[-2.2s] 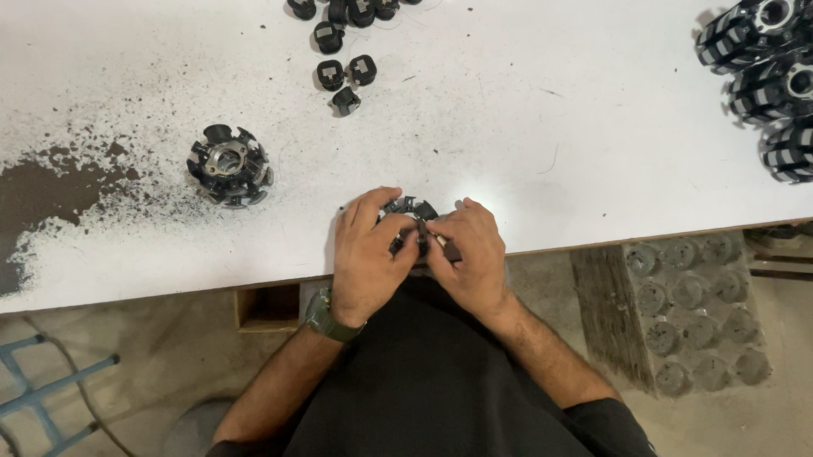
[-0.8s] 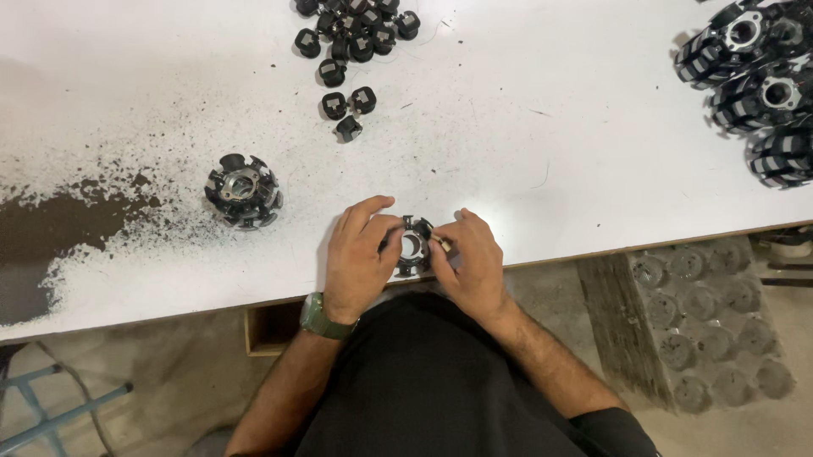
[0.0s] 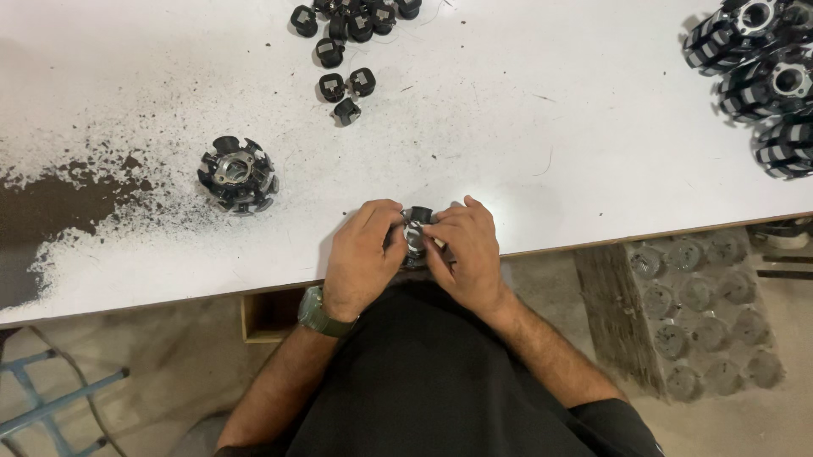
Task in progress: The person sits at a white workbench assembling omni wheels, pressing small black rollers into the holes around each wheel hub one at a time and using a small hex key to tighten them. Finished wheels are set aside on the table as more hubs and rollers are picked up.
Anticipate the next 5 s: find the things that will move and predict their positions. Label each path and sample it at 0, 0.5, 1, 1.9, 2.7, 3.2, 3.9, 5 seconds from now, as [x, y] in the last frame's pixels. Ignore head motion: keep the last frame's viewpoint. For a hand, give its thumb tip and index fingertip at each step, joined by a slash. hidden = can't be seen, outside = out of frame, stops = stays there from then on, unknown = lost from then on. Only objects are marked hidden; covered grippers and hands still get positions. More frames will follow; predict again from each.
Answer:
black spoked hub with metal centre: [409, 237] [403, 241] [491, 200] [539, 171] stops
black spoked hub with metal centre: [235, 171] [235, 171] [235, 171] [397, 226] [394, 228] stops
small hand tool with taped handle: [440, 244] [440, 251] [516, 204] [431, 219] [427, 237] stops
left hand: [398, 231]/[398, 217] [405, 241]/[400, 229] [295, 178]/[198, 130] [403, 214]/[393, 215] [398, 229]/[394, 218] [403, 224]/[396, 221] [398, 228]/[394, 217] [400, 229]/[393, 226]
right hand: [426, 242]/[427, 229] [422, 240]/[425, 229] [505, 203]/[515, 194] [421, 219]/[422, 208] [419, 238]/[419, 223] stops

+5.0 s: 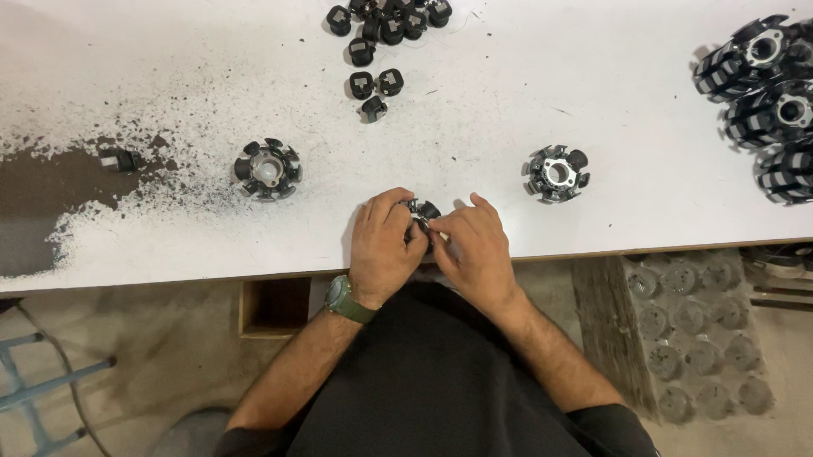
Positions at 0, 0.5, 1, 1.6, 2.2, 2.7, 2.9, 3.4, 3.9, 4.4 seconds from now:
black spoked hub with metal centre: [412, 227] [412, 228] [411, 228] [419, 235] [420, 240] [420, 240] [421, 240] [517, 203] [535, 196] [537, 197]
black spoked hub with metal centre: [267, 169] [267, 169] [267, 169] [267, 169] [267, 169] [267, 169] [267, 169] [267, 169] [414, 227] [424, 233]
small hand tool with taped handle: [443, 237] [447, 227] [448, 230] [444, 242] [446, 251] [446, 252] [448, 255] [539, 206] [555, 200] [456, 236]
left hand: [414, 226]/[408, 223] [411, 218]/[410, 204] [403, 213]/[401, 204] [411, 222]/[409, 211] [407, 234]/[407, 219] [410, 237]/[409, 216] [409, 236]/[409, 218] [306, 174]/[230, 138] [428, 255]/[411, 183] [420, 227]/[410, 223]
right hand: [434, 235]/[434, 225] [436, 226]/[440, 216] [436, 228]/[442, 217] [433, 241]/[437, 227] [434, 247]/[437, 238] [430, 246]/[434, 235] [430, 244]/[433, 233] [527, 204]/[535, 198] [542, 198]/[552, 191] [446, 233]/[451, 224]

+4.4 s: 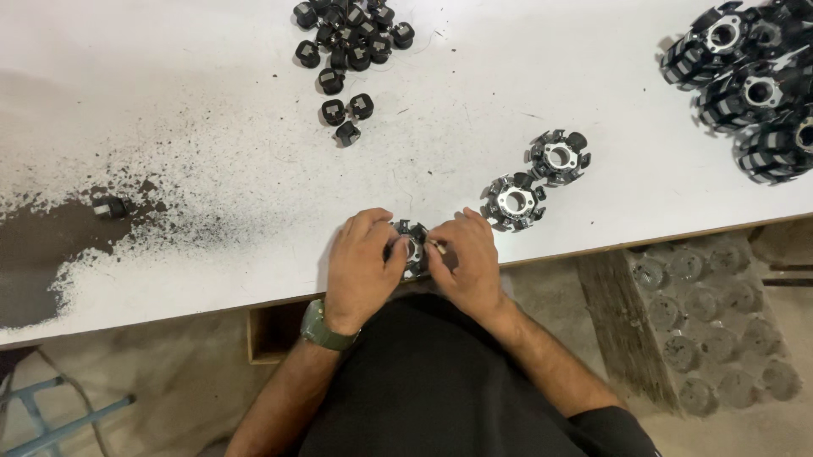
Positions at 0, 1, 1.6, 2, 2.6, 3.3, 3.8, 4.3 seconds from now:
small hand tool with taped handle: [440, 248] [438, 259] [444, 257] [437, 259] [441, 247] [443, 246] [435, 260] [433, 269]
right hand: [430, 245]/[433, 237] [428, 259]/[429, 244] [433, 255]/[435, 244] [428, 258]/[426, 247] [432, 243]/[435, 234] [433, 245]/[435, 235] [424, 260]/[424, 246] [418, 262]/[418, 250]

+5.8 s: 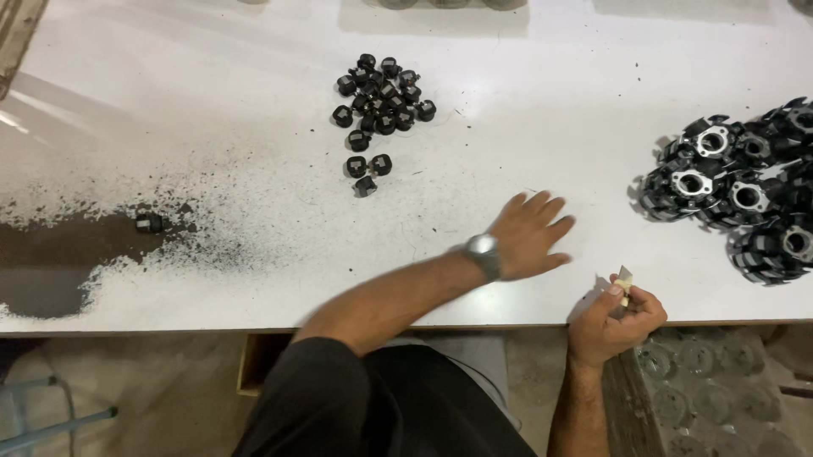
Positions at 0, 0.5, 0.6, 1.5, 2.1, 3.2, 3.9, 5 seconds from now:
small hand tool with taped handle: [622, 287] [564, 262] [552, 259] [543, 259] [522, 269] [432, 297] [432, 335] [429, 343]
small black roller: [151, 223] [151, 223] [120, 236] [291, 266] [378, 281] [402, 309] [408, 305] [408, 304]
small black roller: [356, 166] [356, 166] [356, 166] [368, 220] [377, 258] [381, 241] stops
small black roller: [380, 165] [380, 165] [380, 165] [403, 191] [392, 258] stops
left hand: [575, 260]/[582, 209] [210, 219]/[179, 205] [163, 207]/[136, 199] [425, 202]/[411, 179] [388, 306]/[374, 267] [401, 326]/[409, 307] [400, 319]/[398, 309] [399, 318]/[399, 310]
right hand: [622, 280]/[641, 282] [565, 267]/[578, 263] [552, 263]/[565, 257] [546, 262]/[557, 256] [526, 276]/[529, 269] [414, 324]/[423, 303] [421, 332]/[425, 322] [417, 332]/[418, 329]

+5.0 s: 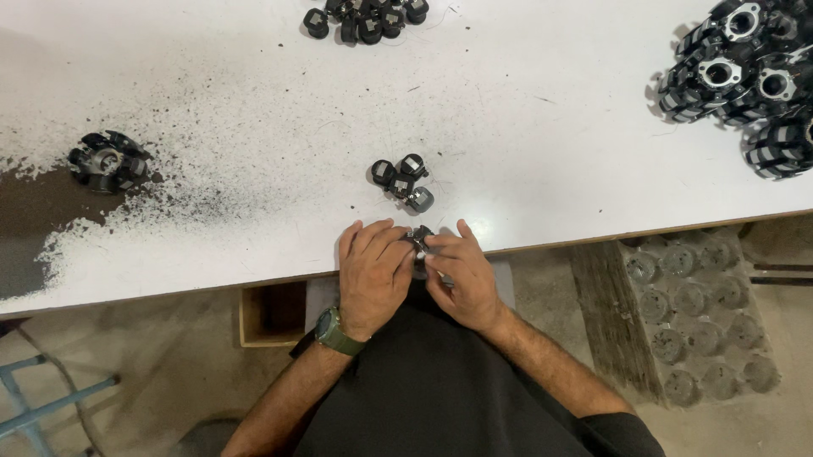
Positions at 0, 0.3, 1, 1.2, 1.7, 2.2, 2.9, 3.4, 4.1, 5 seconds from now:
small hand tool with taped handle: [443, 275] [443, 260] [443, 226] [439, 227] [439, 231] [445, 248] [449, 270] [479, 204] [447, 218] [451, 266]
small black roller: [420, 237] [422, 237] [425, 240] [423, 244] [428, 247] [426, 244] [433, 245] [559, 133] stops
small black roller: [419, 199] [419, 199] [419, 199] [419, 199] [419, 199] [419, 199] [419, 199] [417, 199] [430, 237] [430, 238]
left hand: [409, 254]/[408, 246] [405, 255]/[404, 245] [404, 257]/[403, 246] [405, 249]/[402, 239] [412, 252]/[409, 243] [409, 254]/[401, 250] [418, 255]/[415, 246] [436, 212]/[399, 206] [419, 251]/[410, 232] [417, 256]/[415, 245]
right hand: [429, 266]/[431, 263] [433, 266]/[424, 257] [426, 255]/[435, 234] [425, 259]/[432, 238] [422, 261]/[432, 242] [433, 266]/[436, 253] [440, 268]/[438, 260] [478, 220]/[470, 209] [433, 252]/[442, 228] [439, 262]/[444, 255]

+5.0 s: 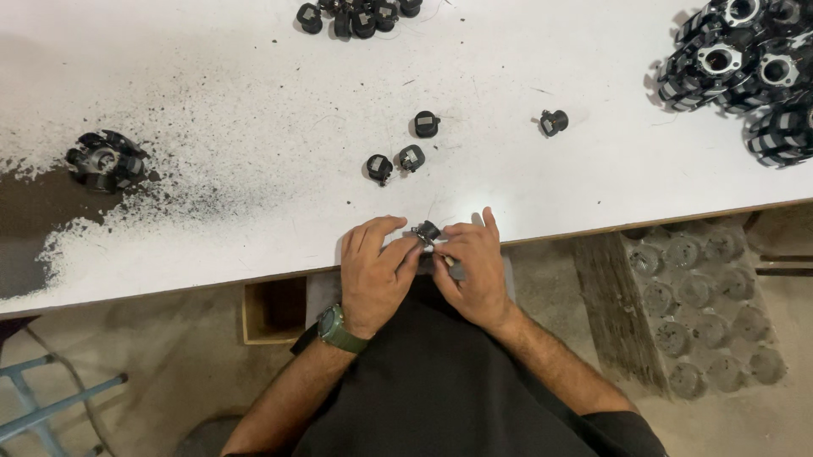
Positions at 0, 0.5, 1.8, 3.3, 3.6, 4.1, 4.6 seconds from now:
small hand tool with taped handle: [448, 260] [450, 262] [445, 218] [450, 240] [452, 261] [452, 264] [503, 204]
small black roller: [427, 232] [429, 232] [429, 231] [435, 234] [434, 236] [435, 237] [515, 164]
left hand: [415, 250]/[412, 239] [420, 247]/[419, 240] [415, 237]/[419, 222] [422, 242]/[414, 240] [423, 247]/[415, 243] [421, 250]/[415, 246] [384, 172]/[362, 153]
right hand: [437, 257]/[441, 249] [437, 258]/[440, 249] [430, 248]/[439, 218] [440, 254]/[446, 244] [441, 257]/[446, 248] [440, 257]/[444, 250] [498, 214]/[500, 205]

